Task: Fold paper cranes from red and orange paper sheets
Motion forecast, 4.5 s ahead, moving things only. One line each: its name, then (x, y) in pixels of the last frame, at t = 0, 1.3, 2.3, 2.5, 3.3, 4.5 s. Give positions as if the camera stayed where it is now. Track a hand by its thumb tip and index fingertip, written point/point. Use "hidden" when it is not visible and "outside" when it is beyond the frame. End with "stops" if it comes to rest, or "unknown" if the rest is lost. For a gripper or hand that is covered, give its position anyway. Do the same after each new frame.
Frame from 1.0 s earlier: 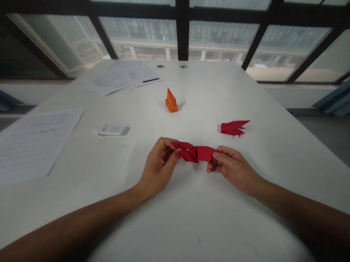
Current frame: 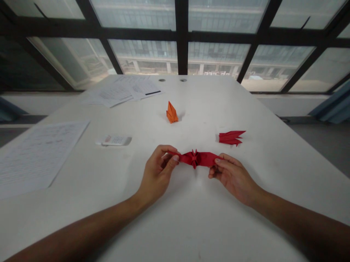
red paper crane: (195, 159) (196, 163) (174, 137) (169, 135) (171, 134) (189, 136)
left hand: (179, 156)/(175, 154) (181, 163)/(175, 156) (176, 153)/(172, 146) (187, 168)/(186, 162) (167, 133)/(164, 134) (171, 122)/(176, 126)
right hand: (214, 159)/(220, 165) (215, 158)/(220, 165) (216, 155)/(218, 162) (215, 157)/(218, 162) (212, 162)/(213, 168) (209, 170)/(210, 174)

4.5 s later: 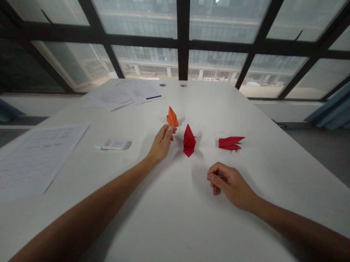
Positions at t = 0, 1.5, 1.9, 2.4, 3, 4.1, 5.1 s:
red paper crane: (189, 141) (203, 150) (206, 161) (210, 163) (214, 161) (210, 160) (206, 153)
left hand: (171, 127)/(176, 131) (198, 147)/(193, 150) (204, 161)/(202, 162) (205, 159)/(201, 161) (203, 156)/(199, 157) (204, 158)/(205, 152) unknown
right hand: (209, 176)/(210, 180) (219, 159)/(220, 163) (213, 164)/(215, 165) (212, 166)/(214, 169) (214, 162)/(215, 165) (218, 158)/(219, 164) (225, 152)/(228, 152)

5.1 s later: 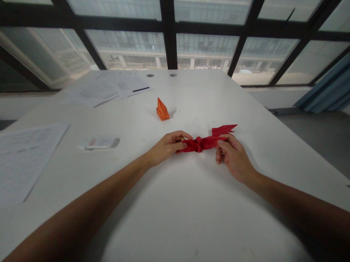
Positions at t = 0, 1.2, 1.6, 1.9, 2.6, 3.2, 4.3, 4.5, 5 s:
red paper crane: (199, 144) (201, 128) stops
orange paper crane: (162, 111) (162, 111) (162, 111) (162, 111) (162, 111) (173, 113) (181, 131) (178, 130) (196, 163)
right hand: (218, 141)/(220, 142) (218, 143)/(219, 142) (216, 143)/(217, 143) (216, 145)/(216, 144) (201, 169)/(200, 171) (199, 172)/(197, 175) (200, 172)/(197, 174) (202, 171)/(196, 168) (200, 166)/(198, 156)

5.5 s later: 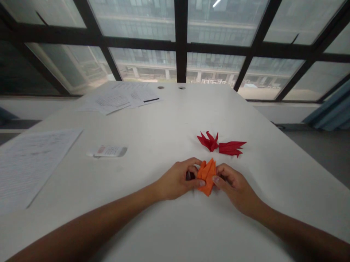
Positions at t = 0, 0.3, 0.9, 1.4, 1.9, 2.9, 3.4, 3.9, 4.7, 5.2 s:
orange paper crane: (207, 176) (209, 174) (208, 173) (207, 172) (211, 173) (209, 176) (209, 172) (206, 190) (209, 178) (207, 171)
left hand: (208, 185)/(204, 173) (205, 177)/(202, 175) (206, 187)/(206, 176) (205, 181)/(204, 179) (208, 177)/(201, 178) (209, 186)/(206, 170) (205, 181)/(204, 169) (207, 173)/(203, 171) (209, 186)/(207, 173) (207, 175)/(204, 161)
right hand: (211, 178)/(212, 181) (211, 178)/(213, 186) (211, 175)/(216, 177) (207, 182)/(215, 180) (207, 181)/(207, 173) (209, 179)/(210, 177) (209, 184)/(213, 178) (206, 192)/(208, 196) (210, 178)/(208, 178) (213, 177)/(218, 175)

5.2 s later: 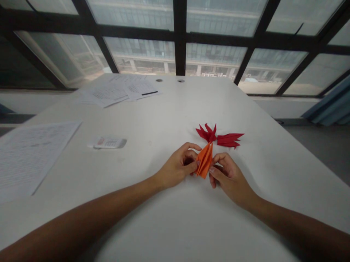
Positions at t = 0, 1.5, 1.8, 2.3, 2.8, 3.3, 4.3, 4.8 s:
orange paper crane: (205, 161) (209, 161) (203, 172) (199, 172) (203, 168) (203, 164) (201, 164) (204, 158)
left hand: (204, 164)/(201, 152) (207, 181)/(213, 180) (207, 176)/(208, 173) (203, 167)/(204, 151) (201, 168)/(201, 162) (200, 167)/(206, 159) (204, 156)/(203, 151) (200, 153)/(201, 148)
right hand: (210, 167)/(214, 166) (212, 164)/(217, 158) (216, 161)/(218, 153) (216, 165)/(217, 160) (210, 169)/(207, 164) (207, 174)/(205, 157) (205, 173)/(202, 165) (207, 168)/(204, 162)

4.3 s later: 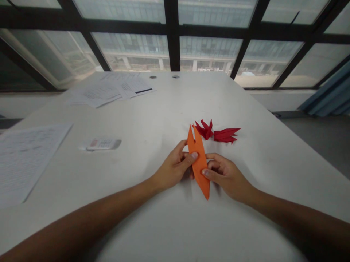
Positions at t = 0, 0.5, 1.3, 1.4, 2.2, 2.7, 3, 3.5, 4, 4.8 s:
orange paper crane: (199, 162) (201, 154) (201, 161) (201, 160) (204, 156) (202, 159) (203, 159) (207, 163) (209, 161) (213, 155)
left hand: (201, 153)/(200, 147) (197, 150)/(198, 145) (199, 164)/(202, 146) (198, 165)/(202, 147) (200, 163)/(201, 158) (199, 157)/(199, 158) (205, 169)/(196, 168) (204, 170)/(195, 168) (204, 175)/(204, 144) (206, 170)/(203, 171)
right hand: (202, 170)/(199, 162) (205, 165)/(201, 159) (206, 166)/(201, 171) (206, 166)/(201, 171) (206, 166)/(204, 170) (206, 165)/(203, 172) (207, 166)/(208, 161) (204, 175)/(204, 165) (210, 162)/(209, 158) (213, 156)/(214, 152)

